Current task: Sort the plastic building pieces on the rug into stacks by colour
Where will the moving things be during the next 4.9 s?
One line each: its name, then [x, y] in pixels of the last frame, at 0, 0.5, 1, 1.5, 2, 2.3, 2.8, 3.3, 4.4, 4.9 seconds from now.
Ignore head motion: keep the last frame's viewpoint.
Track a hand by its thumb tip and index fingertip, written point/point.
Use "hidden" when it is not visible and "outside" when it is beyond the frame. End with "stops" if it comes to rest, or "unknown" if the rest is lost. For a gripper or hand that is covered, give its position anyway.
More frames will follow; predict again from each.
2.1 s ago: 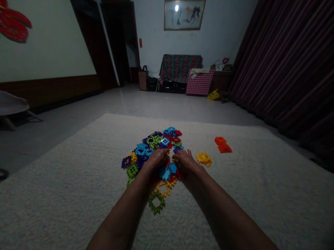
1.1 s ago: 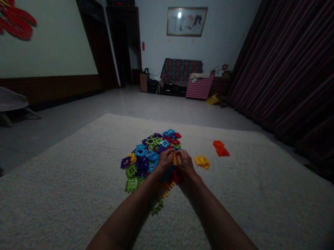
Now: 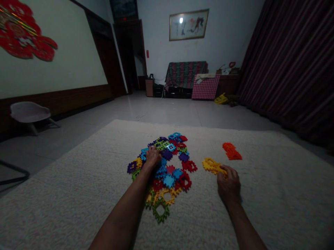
yellow gear-edged tile: [221, 170] [221, 171] [221, 171] [221, 171] [221, 172] [233, 175] [237, 179] stops
solid yellow square tile: hidden hidden hidden hidden [161, 151] [163, 147] [196, 169] [213, 168] [221, 178] [221, 178]
left hand: [159, 154]/[160, 154] [154, 154]/[155, 154] [161, 155]/[159, 155] [164, 157]/[162, 156] [160, 149]/[160, 151] [160, 147]/[161, 148] [188, 165]/[189, 164] [191, 164]/[193, 163] [144, 161]/[140, 156] [143, 161]/[140, 157]
right hand: [221, 173]/[220, 167] [221, 173]/[219, 167] [221, 173]/[219, 168] [221, 173]/[219, 168] [221, 173]/[218, 168] [218, 173]/[214, 168] [195, 174]/[199, 165] [209, 170]/[213, 162] [192, 173]/[190, 166] [169, 203]/[167, 183]

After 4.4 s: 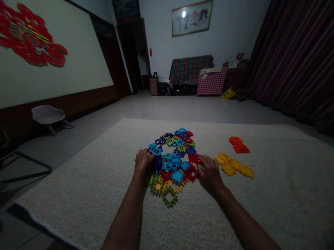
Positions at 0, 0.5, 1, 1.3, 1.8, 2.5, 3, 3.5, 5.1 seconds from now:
yellow open square frame: hidden [150, 154] [156, 146] [160, 144] [168, 153] [168, 153] [166, 151] [169, 152] [174, 145]
yellow toothed frame: hidden hidden hidden hidden [179, 162] [178, 162] [179, 162] [181, 161] [185, 159]
left hand: [152, 154]/[148, 151] [151, 155]/[149, 152] [159, 147]/[157, 145] [163, 143]/[161, 142] [169, 144]/[171, 146] [166, 144]/[165, 140] [167, 158]/[169, 149] [167, 155]/[171, 149] [175, 147]/[173, 145]
right hand: [199, 165]/[196, 159] [177, 191]/[174, 174] [177, 180]/[174, 176] [177, 169]/[174, 166] [183, 157]/[182, 148] [181, 162]/[179, 159] [183, 161]/[182, 158] [184, 159]/[182, 156] [188, 157]/[186, 155]

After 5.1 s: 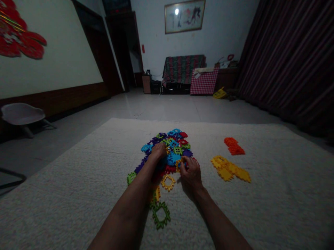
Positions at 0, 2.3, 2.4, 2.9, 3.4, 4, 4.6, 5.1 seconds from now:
yellow open square frame: [167, 149] [196, 164] [219, 162] hidden hidden hidden hidden hidden
yellow toothed frame: [179, 165] [197, 164] [222, 163] [250, 185] stops
yellow toothed ring: [168, 183] [168, 183] [168, 183] [168, 183] [166, 179] [167, 181] [159, 198] [156, 194]
yellow lattice tile: [157, 194] [157, 194] [157, 194] [157, 194] [157, 194] [157, 194] [154, 196] [156, 187]
left hand: [168, 151]/[166, 148] [191, 168]/[193, 153] [182, 160]/[184, 152] [164, 164]/[167, 164] unknown
right hand: [183, 162]/[181, 159] [201, 161]/[199, 159] [217, 161]/[216, 157] [201, 174]/[196, 168] [167, 187]/[166, 179] [170, 187]/[166, 179] [158, 207]/[155, 195] [158, 205]/[152, 193]

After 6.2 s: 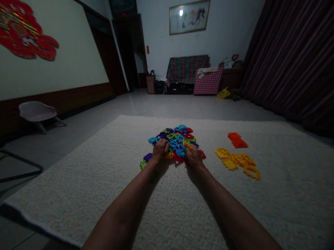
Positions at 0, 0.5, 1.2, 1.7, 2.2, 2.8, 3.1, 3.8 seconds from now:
yellow toothed ring: [188, 147] [173, 155] [173, 156] [173, 154] [181, 152] [191, 149] [204, 153] [202, 154]
yellow lattice tile: [169, 156] [170, 155] [169, 157] [171, 155] [179, 152] [190, 149] [202, 153] [201, 154]
left hand: [168, 143]/[170, 145] [165, 142]/[168, 142] [166, 145]/[166, 142] [169, 142]/[166, 139] [167, 143]/[165, 138] [168, 144]/[173, 140] [192, 162]/[197, 159] [183, 154]/[182, 147]
right hand: [187, 147]/[184, 146] [178, 155]/[174, 150] [178, 154]/[174, 151] [175, 156]/[171, 151] unknown

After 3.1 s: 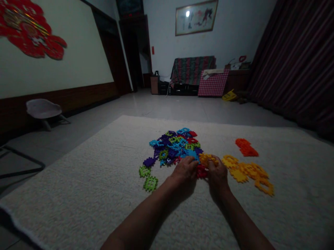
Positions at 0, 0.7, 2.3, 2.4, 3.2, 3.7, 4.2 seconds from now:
yellow toothed ring: [208, 160] [206, 161] hidden [190, 142] [201, 155] [233, 164] hidden
yellow lattice tile: [207, 160] [205, 161] hidden [189, 142] [200, 154] [232, 164] hidden
left hand: [196, 170]/[201, 167] [186, 160]/[185, 152] [175, 154]/[175, 152] [174, 154]/[175, 151] [174, 154]/[173, 149] [217, 156]/[218, 153] [234, 161]/[235, 159]

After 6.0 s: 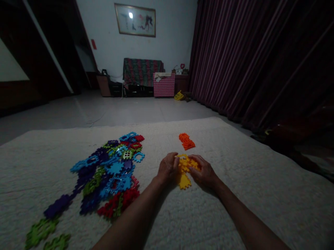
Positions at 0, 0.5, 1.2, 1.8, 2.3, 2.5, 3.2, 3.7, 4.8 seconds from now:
small yellow gear ring: hidden hidden [191, 159] [191, 159] [189, 157] [190, 154] [198, 155] [192, 160] [195, 156]
right hand: [190, 167]/[188, 158] [198, 159]/[196, 154] [191, 163]/[192, 158] [198, 159]/[196, 157] [187, 157]/[191, 154] [190, 155]/[192, 159] [202, 161]/[194, 153] [195, 164]/[193, 157] [200, 176]/[198, 164]

